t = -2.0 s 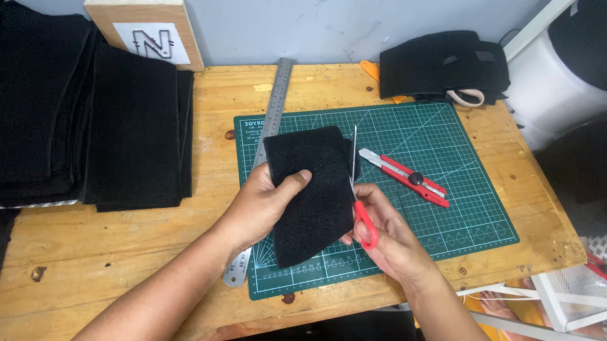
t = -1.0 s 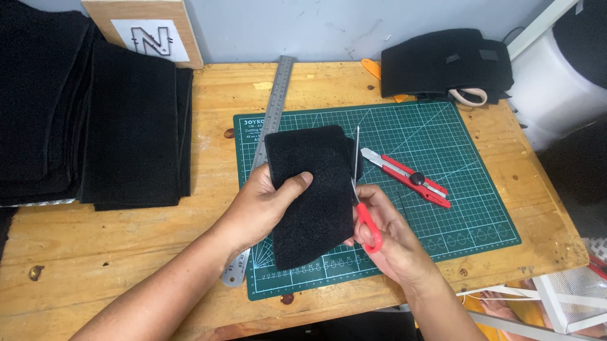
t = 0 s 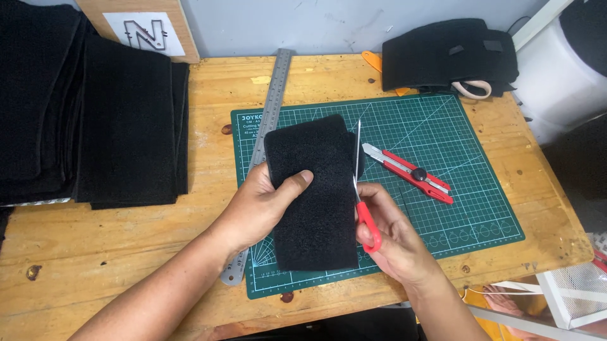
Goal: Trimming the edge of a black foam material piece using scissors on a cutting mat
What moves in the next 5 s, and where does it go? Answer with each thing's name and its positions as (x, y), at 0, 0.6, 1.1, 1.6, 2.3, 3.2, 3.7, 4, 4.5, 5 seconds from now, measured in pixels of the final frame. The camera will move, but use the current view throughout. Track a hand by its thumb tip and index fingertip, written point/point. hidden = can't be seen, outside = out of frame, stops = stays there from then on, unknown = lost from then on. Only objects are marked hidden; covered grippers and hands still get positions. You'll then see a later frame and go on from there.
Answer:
black foam piece: (312, 195) (316, 200) (315, 200) (315, 200) (296, 163) (299, 204) (314, 191) (299, 179) (304, 167) (291, 195)
red-handled scissors: (358, 200) (363, 200) (363, 199) (368, 190) (430, 128) stops
left hand: (308, 174)/(312, 173) (311, 176)/(316, 176) (311, 176)/(313, 181) (311, 177)/(316, 175) (279, 137)/(290, 135) (284, 132)/(287, 115) (301, 148)/(302, 131) (283, 133)/(285, 122) (278, 133)/(283, 124) (275, 134)/(277, 130)
right hand: (361, 230)/(349, 193) (367, 229)/(350, 194) (365, 227)/(350, 195) (375, 221)/(360, 192) (429, 155)/(437, 129) (306, 161)/(303, 128) (337, 136)/(335, 136) (316, 153)/(316, 151) (324, 144)/(319, 139) (316, 159)/(315, 168)

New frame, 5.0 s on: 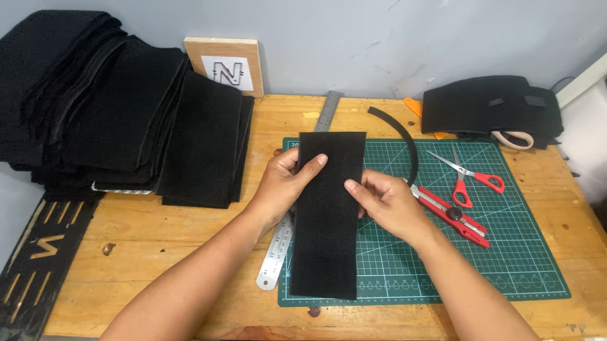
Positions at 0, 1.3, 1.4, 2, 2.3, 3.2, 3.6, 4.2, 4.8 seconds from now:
black foam piece: (328, 215) (333, 238) (333, 238) (334, 237) (332, 237) (339, 233) (335, 239) (339, 239) (338, 233)
red-handled scissors: (464, 173) (464, 173) (464, 173) (464, 173) (466, 173) (488, 148) (402, 146) (378, 169) (371, 171)
left hand: (321, 159)/(323, 156) (338, 172)/(335, 164) (338, 172)/(334, 164) (342, 173)/(338, 166) (343, 173)/(333, 167) (342, 163)/(335, 162) (344, 166)/(346, 159) (344, 177)/(342, 171) (341, 169)/(333, 163)
right hand: (354, 186)/(352, 194) (353, 185)/(354, 190) (357, 180)/(355, 187) (451, 163)/(461, 155) (466, 178)/(482, 168) (477, 152)/(483, 147) (382, 164)/(381, 154) (358, 180)/(360, 176) (387, 176)/(360, 159)

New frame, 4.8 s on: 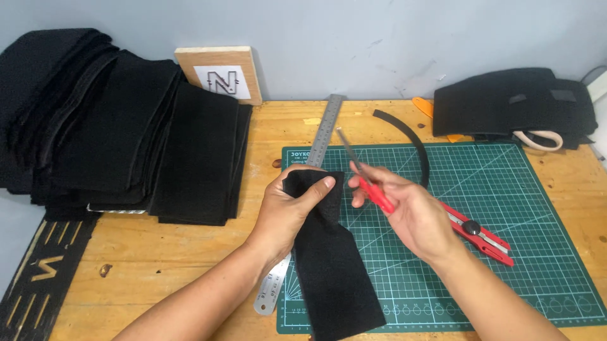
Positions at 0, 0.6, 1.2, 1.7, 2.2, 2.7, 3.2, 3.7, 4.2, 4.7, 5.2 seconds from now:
red-handled scissors: (365, 182) (355, 194) (354, 200) (353, 200) (352, 200) (346, 199) (340, 201) stops
right hand: (383, 188)/(353, 169) (359, 229)/(350, 196) (359, 235)/(352, 205) (358, 234)/(351, 205) (356, 234)/(352, 205) (347, 232)/(351, 195) (340, 232)/(345, 195) (342, 239)/(342, 204) stops

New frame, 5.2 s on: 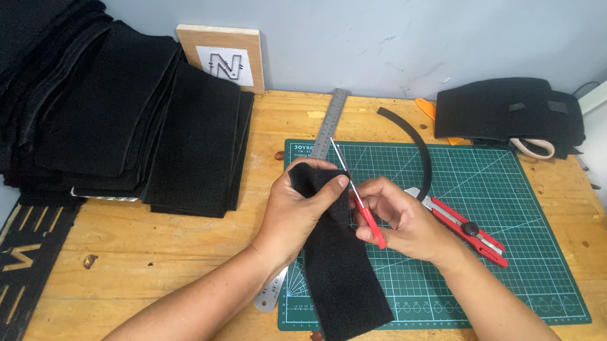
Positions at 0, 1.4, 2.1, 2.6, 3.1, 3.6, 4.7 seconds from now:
black foam piece: (340, 250) (338, 250) (336, 251) (332, 251) (327, 253) (322, 251) (318, 243)
red-handled scissors: (359, 198) (358, 198) (362, 200) (365, 202) (368, 203) (370, 205) (386, 188)
left hand: (347, 179)/(335, 168) (345, 179)/(336, 168) (346, 183)/(340, 169) (349, 184)/(343, 170) (352, 188)/(349, 172) (351, 189)/(350, 173) (348, 180)/(344, 163)
right hand: (353, 233)/(350, 202) (353, 232)/(352, 202) (360, 238)/(356, 208) (364, 236)/(357, 207) (367, 239)/(361, 211) (369, 240)/(363, 212) (384, 224)/(371, 191)

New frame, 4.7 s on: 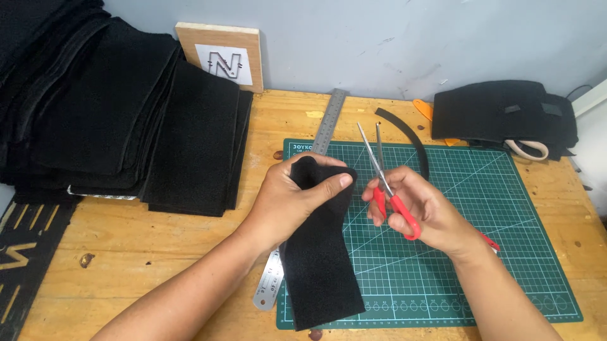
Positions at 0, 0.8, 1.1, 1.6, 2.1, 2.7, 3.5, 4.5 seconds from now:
red-handled scissors: (385, 187) (389, 190) (386, 190) (376, 201) (375, 204) (372, 202) (376, 204) (380, 195)
right hand: (382, 222)/(369, 190) (388, 232)/(372, 188) (384, 231)/(367, 186) (379, 237)/(361, 201) (378, 241)/(363, 206) (374, 239)/(365, 208) (381, 242)/(366, 208) (381, 230)/(369, 200)

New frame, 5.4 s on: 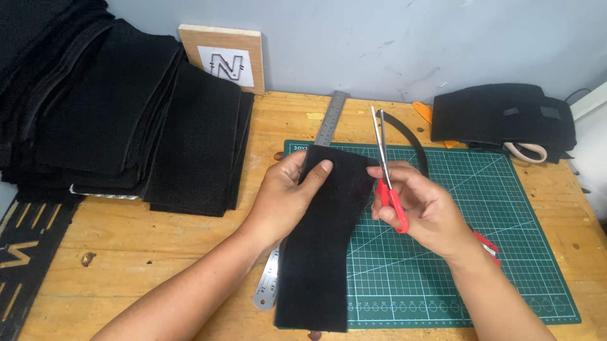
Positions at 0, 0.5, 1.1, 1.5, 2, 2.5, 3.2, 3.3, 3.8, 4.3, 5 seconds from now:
black foam piece: (322, 235) (299, 231) (295, 242) (295, 238) (298, 236) (300, 236) (302, 237) (302, 238) (302, 241) stops
red-handled scissors: (388, 182) (368, 204) (366, 200) (369, 199) (366, 199) (363, 198) (361, 200) (361, 201) (359, 204) stops
left hand: (329, 163)/(335, 158) (320, 155)/(329, 149) (329, 170)/(338, 170) (335, 176)/(339, 171) (343, 180)/(347, 176) (342, 183)/(345, 180) (345, 182)/(346, 181) (345, 183)/(346, 183) (345, 183)/(345, 182) (347, 184)/(347, 184) (347, 188)/(349, 186)
right hand: (378, 213)/(375, 179) (365, 235)/(355, 201) (365, 232)/(355, 203) (364, 237)/(354, 199) (366, 233)/(364, 192) (363, 229)/(360, 192) (360, 233)/(358, 194) (359, 234)/(358, 194) (355, 232)/(356, 195) (353, 235)/(354, 198) (355, 240)/(355, 202)

